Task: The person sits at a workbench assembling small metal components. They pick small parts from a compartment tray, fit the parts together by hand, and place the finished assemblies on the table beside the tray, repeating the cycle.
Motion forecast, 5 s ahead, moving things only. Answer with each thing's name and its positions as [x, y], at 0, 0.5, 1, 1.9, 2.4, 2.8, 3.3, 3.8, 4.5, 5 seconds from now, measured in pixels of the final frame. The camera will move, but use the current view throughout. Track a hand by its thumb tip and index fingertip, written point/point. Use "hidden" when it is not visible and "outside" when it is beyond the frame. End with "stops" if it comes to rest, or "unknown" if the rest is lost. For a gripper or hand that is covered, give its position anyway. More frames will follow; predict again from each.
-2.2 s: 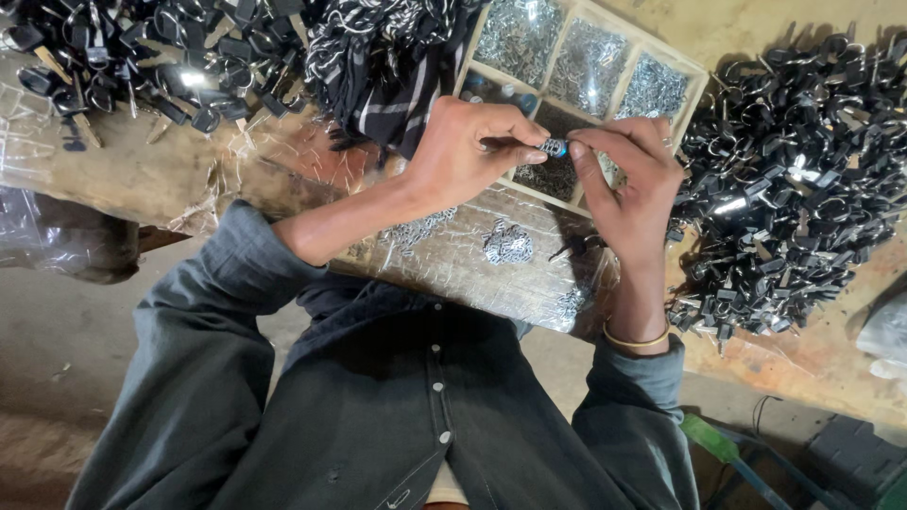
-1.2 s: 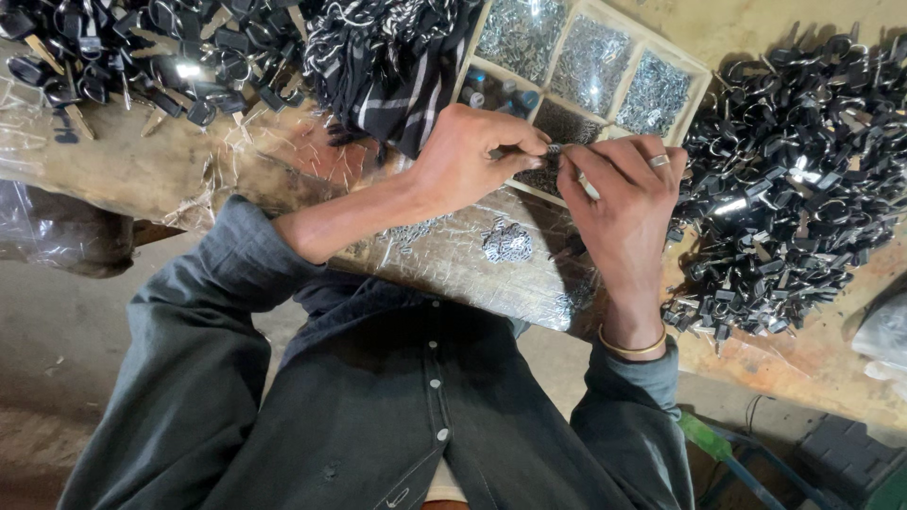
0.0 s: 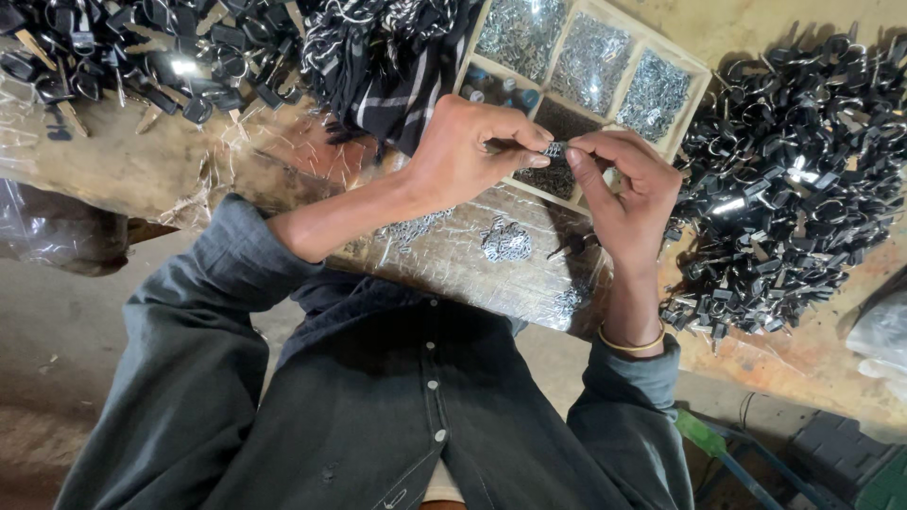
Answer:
lock cylinder with blue cap: [554, 149] [552, 151] [548, 148] [549, 147] [545, 162] [524, 222] [453, 338] [447, 335] stops
left hand: [542, 156]/[536, 146] [540, 159]/[533, 147] [538, 159]/[529, 145] [538, 164]/[535, 152] [532, 168]/[529, 154] [508, 219]/[505, 209] [441, 347]/[436, 335] [439, 344]/[440, 326] [442, 335]/[441, 317] [436, 338]/[437, 323]
right hand: [573, 155]/[580, 140] [569, 157]/[576, 143] [567, 152]/[574, 142] [572, 165]/[565, 141] [588, 250]/[592, 232] [571, 279]/[576, 271] [567, 294]/[569, 280] [484, 346]/[515, 312] [479, 343]/[476, 329] [457, 345]/[460, 330]

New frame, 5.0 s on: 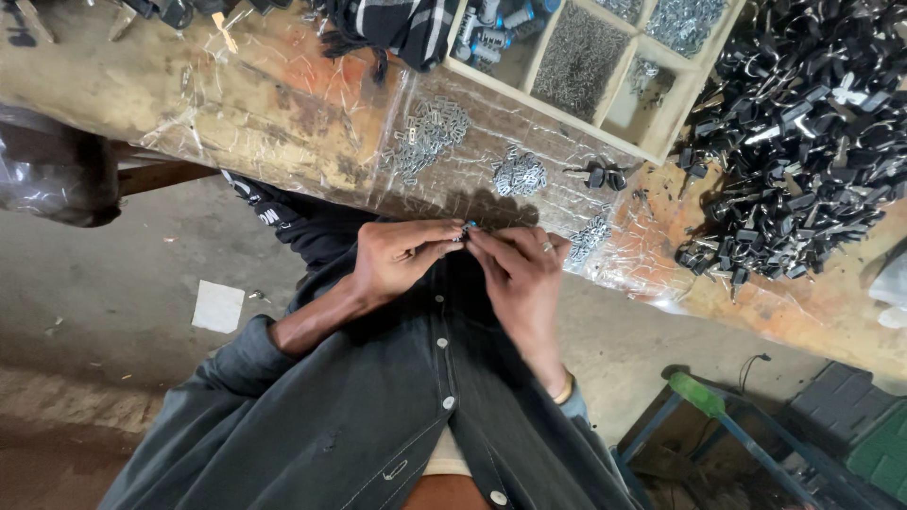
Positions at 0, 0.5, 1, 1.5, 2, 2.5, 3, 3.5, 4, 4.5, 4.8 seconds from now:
lock cylinder with blue cap: [465, 231] [459, 227] [466, 231] [466, 231] [470, 238] [462, 236] [463, 235] [388, 213] [446, 233] [459, 236] [462, 236]
left hand: [453, 244]/[454, 227] [449, 240]/[448, 221] [455, 244]/[454, 226] [453, 244]/[454, 225] [459, 251]/[455, 235] [452, 249]/[448, 230] [449, 248]/[449, 232] [382, 229]/[372, 213] [436, 244]/[435, 227] [450, 249]/[448, 229] [443, 248]/[445, 237]
right hand: [476, 250]/[480, 231] [486, 251]/[494, 228] [495, 253]/[496, 242] [476, 243]/[493, 231] [578, 227]/[604, 210] [501, 266]/[505, 260] [473, 246]/[490, 234] [409, 251]/[414, 211] [487, 236]/[491, 231] [473, 250]/[478, 247] [463, 255]/[476, 249]

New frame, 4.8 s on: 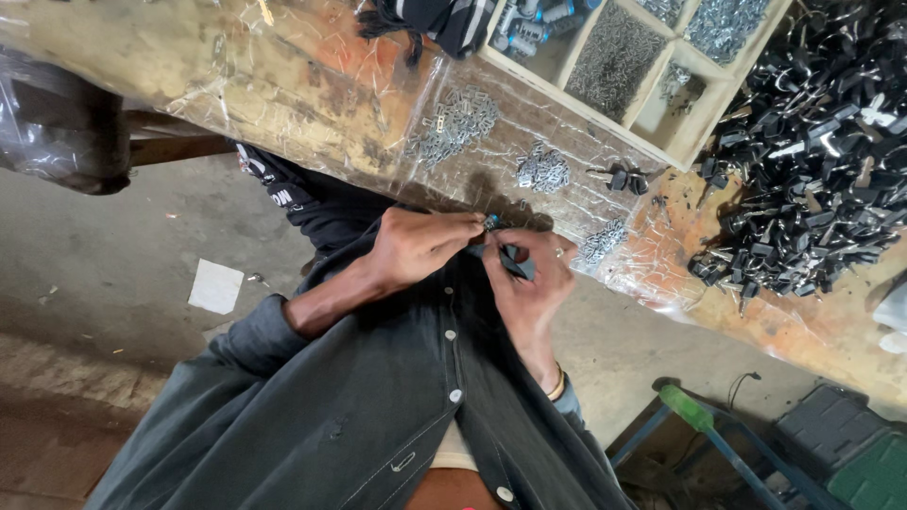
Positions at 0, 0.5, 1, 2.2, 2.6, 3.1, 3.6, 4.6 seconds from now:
lock cylinder with blue cap: [489, 222] [477, 215] [475, 216] [466, 211] [467, 212] [467, 211] [470, 214] [504, 234]
bunch of black-headed keys: [624, 178] [624, 178] [624, 178] [624, 178] [624, 178] [624, 178] [624, 178] [581, 251]
left hand: [468, 234]/[472, 222] [462, 226]/[466, 209] [464, 229]/[465, 211] [454, 224]/[454, 204] [454, 225]/[456, 207] [458, 224]/[457, 205] [449, 231]/[453, 222] [497, 241]/[506, 221]
right hand: [488, 241]/[503, 237] [498, 247]/[503, 240] [499, 233]/[503, 227] [495, 246]/[507, 231] [511, 232]/[524, 220] [481, 234]/[490, 221] [468, 231]/[486, 222] [575, 257]/[592, 242]

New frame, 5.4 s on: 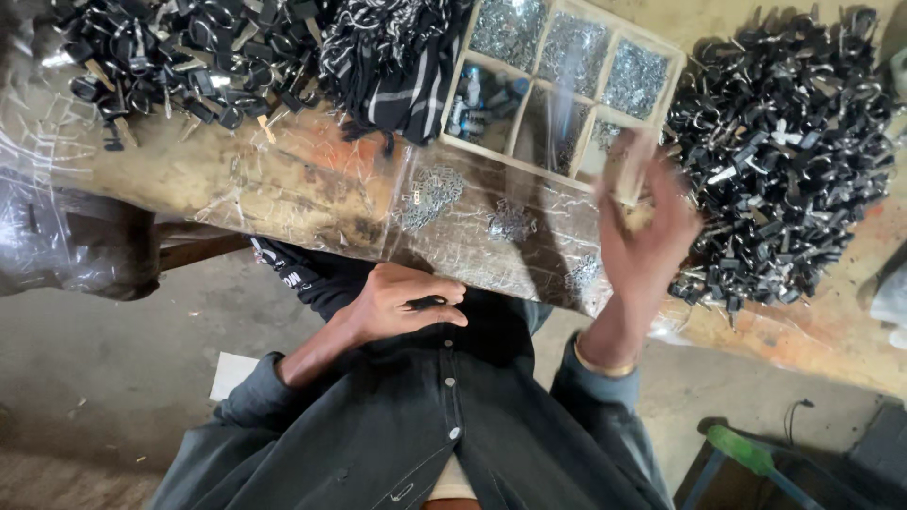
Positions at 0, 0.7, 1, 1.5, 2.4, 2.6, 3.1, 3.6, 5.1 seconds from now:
bunch of black-headed keys: hidden [692, 234] [646, 240] hidden hidden hidden hidden hidden [591, 146]
left hand: [458, 322]/[453, 294] [471, 189]/[471, 171] [502, 117]/[495, 93] [509, 98]/[499, 83] [537, 69]/[548, 35] [538, 67]/[550, 38] [541, 75]/[545, 55] stops
right hand: [603, 185]/[623, 162] [704, 219]/[710, 236] [634, 233]/[650, 238] [587, 190]/[595, 177] [563, 90]/[571, 79] [567, 77]/[574, 67] [567, 70]/[562, 51] [562, 66]/[556, 48] [568, 70]/[567, 48]

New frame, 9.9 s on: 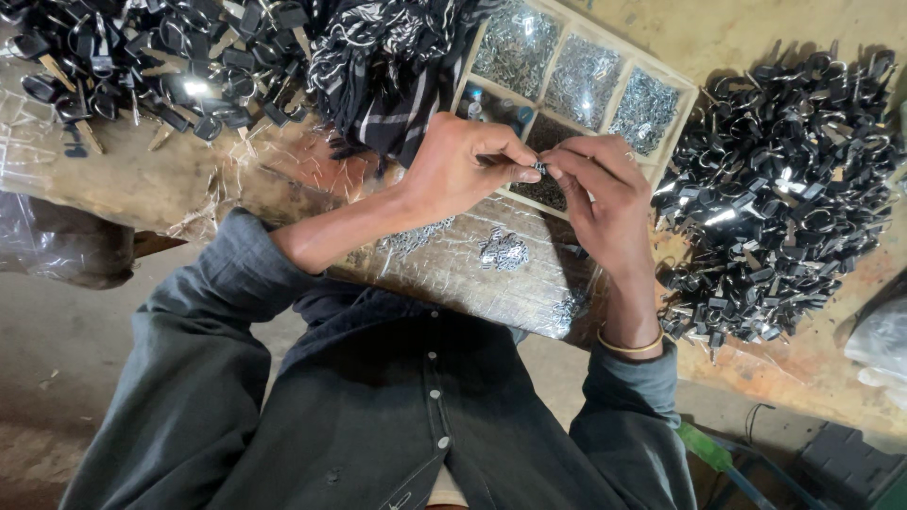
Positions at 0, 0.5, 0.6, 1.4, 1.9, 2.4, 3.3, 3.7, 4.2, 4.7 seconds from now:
lock cylinder with blue cap: [540, 167] [543, 164] [542, 164] [542, 172] [542, 169] [530, 205] [429, 327] [443, 335] stops
left hand: [534, 174]/[530, 161] [532, 172]/[529, 159] [532, 172]/[529, 159] [531, 178]/[527, 164] [527, 174]/[525, 166] [517, 206]/[513, 192] [419, 342]/[422, 318] [431, 346]/[433, 325] [434, 344]/[437, 326] [433, 344]/[437, 331]
right hand: [551, 169]/[548, 155] [558, 166]/[555, 148] [559, 165]/[557, 149] [555, 171]/[549, 157] [582, 165]/[584, 148] [559, 298]/[568, 279] [469, 351]/[468, 341] [489, 317]/[491, 314] [459, 343]/[471, 331] [452, 346]/[457, 338]

